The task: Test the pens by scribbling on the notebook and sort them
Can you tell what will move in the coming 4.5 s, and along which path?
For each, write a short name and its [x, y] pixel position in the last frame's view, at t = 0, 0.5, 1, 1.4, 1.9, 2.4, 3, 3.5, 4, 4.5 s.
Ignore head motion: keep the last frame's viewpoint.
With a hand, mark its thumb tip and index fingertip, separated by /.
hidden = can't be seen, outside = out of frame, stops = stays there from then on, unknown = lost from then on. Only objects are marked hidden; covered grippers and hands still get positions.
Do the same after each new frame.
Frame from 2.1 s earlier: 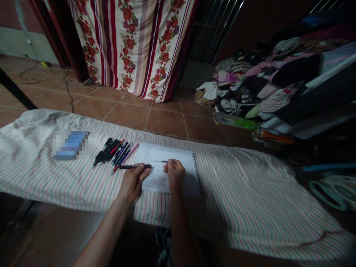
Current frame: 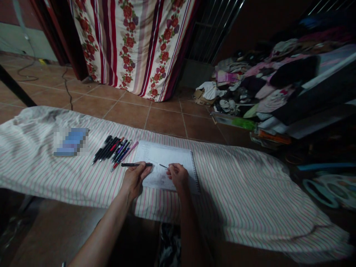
thin ink refill: [166, 167] [165, 167] [156, 165] [156, 165] [153, 166] [152, 166] [167, 168] [167, 169] [165, 167] [162, 166]
left hand: [145, 164]/[145, 164] [145, 164]/[145, 164] [150, 164]/[148, 165] [148, 164]/[146, 163] [143, 166]/[141, 161] [144, 165]/[141, 162] [143, 164]/[142, 166] [144, 165]/[144, 166] [140, 165]/[140, 165] [139, 164]/[138, 165]
right hand: [170, 165]/[168, 167] [165, 167]/[165, 166] [155, 165]/[154, 164] [156, 165]/[156, 164] [152, 167]/[153, 165] [151, 167]/[151, 165] [172, 166]/[171, 164] [172, 169]/[169, 168] [163, 166]/[163, 165] [161, 165]/[160, 165]

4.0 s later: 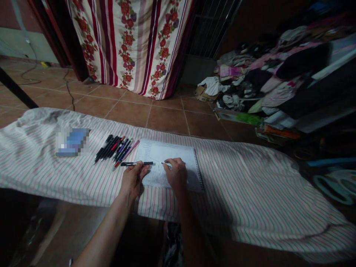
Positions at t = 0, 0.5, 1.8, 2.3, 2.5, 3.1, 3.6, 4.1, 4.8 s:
black pen body: [135, 164] [133, 164] [133, 163] [141, 162] [141, 162] [139, 162] [138, 164] [137, 164] [142, 165]
thin ink refill: [167, 165] [165, 164] [190, 158] [192, 156] [185, 156] [182, 157] [169, 160] [169, 160] [168, 170]
black pen grip sleeve: [149, 163] [146, 163] [148, 164] [154, 161] [154, 161] [153, 159] [152, 160] [152, 161] [157, 163]
right hand: [166, 164]/[165, 163] [163, 163]/[162, 163] [192, 155]/[191, 153] [189, 156]/[186, 154] [184, 157]/[180, 155] [182, 156]/[178, 155] [171, 158]/[173, 158] [172, 159]/[177, 156] [176, 160]/[175, 158]

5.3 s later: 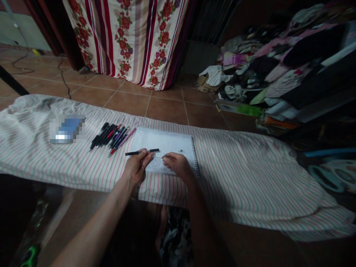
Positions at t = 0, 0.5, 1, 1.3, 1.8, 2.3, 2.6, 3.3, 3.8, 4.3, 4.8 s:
black pen body: [139, 152] [139, 152] [139, 152] [141, 152] [138, 153] [137, 153] [137, 154] [140, 153] [145, 151] [145, 161] [143, 158]
thin ink refill: [163, 157] [169, 150] [168, 148] [166, 148] stops
black pen grip sleeve: [155, 150] [154, 150] [154, 150] [157, 151] [163, 150] [186, 146] [187, 149] [183, 151] stops
clear pen barrel section: hidden hidden hidden hidden [153, 152] [154, 152] [154, 152] [157, 152] [160, 151] [154, 158] [152, 155]
left hand: [145, 153]/[145, 150] [146, 152]/[145, 150] [145, 153]/[145, 150] [147, 153]/[147, 151] [148, 153]/[148, 151] [146, 153]/[146, 150] [147, 153]/[147, 151] [150, 153]/[150, 151] [145, 149]/[145, 148] [152, 163]/[154, 159] [148, 159]/[149, 156]
right hand: [164, 159]/[163, 160] [169, 153]/[166, 152] [172, 148]/[170, 150] [166, 149]/[166, 149] [167, 148]/[167, 150] [189, 149]/[190, 147] [189, 152]/[188, 149] [162, 151]/[162, 151] [168, 149]/[168, 150] [159, 153]/[160, 155] [157, 150]/[156, 151]

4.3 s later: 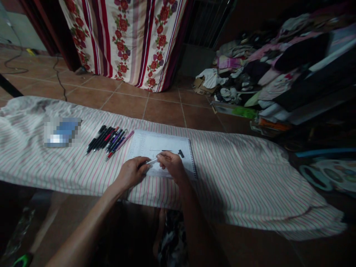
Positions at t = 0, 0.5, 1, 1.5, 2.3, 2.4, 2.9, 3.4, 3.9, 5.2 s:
left hand: [150, 166]/[152, 162] [146, 162]/[148, 160] [146, 161]/[147, 160] [145, 159]/[146, 158] [147, 160]/[149, 162] [146, 160]/[148, 161] [145, 162]/[147, 162] [146, 162]/[148, 162] [147, 161]/[148, 161] [144, 161]/[145, 160]
right hand: [157, 156]/[158, 159] [155, 154]/[154, 155] [153, 152]/[153, 154] [153, 151]/[152, 153] [154, 153]/[152, 152] [154, 153]/[151, 151] [152, 155]/[153, 158] [154, 154]/[154, 158] [156, 153]/[157, 157] [155, 153]/[155, 155]

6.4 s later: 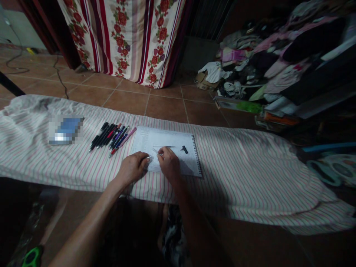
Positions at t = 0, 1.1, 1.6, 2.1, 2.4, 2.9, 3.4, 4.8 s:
black pen body: [146, 159] [146, 160] [145, 160] [141, 158] [140, 158] stops
left hand: [149, 159]/[149, 158] [149, 160]/[150, 161] [149, 161]/[149, 160] [144, 160]/[145, 157] [143, 158]/[143, 156] [139, 157]/[141, 155] [138, 154]/[142, 151] [142, 155]/[146, 152]
right hand: [160, 155]/[159, 154] [157, 157]/[157, 156] [158, 156]/[159, 154] [178, 151]/[177, 150] [171, 153]/[169, 152] [155, 158]/[155, 156] [157, 152]/[156, 152] [158, 150]/[156, 150]

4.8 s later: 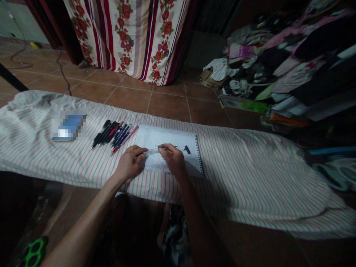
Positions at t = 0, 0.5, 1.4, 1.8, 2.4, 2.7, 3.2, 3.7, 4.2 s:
right hand: [160, 150]/[158, 149] [160, 150]/[158, 150] [159, 150]/[158, 151] [158, 152]/[157, 150] [159, 154]/[158, 151] [158, 155]/[157, 153] [158, 152]/[160, 160] stops

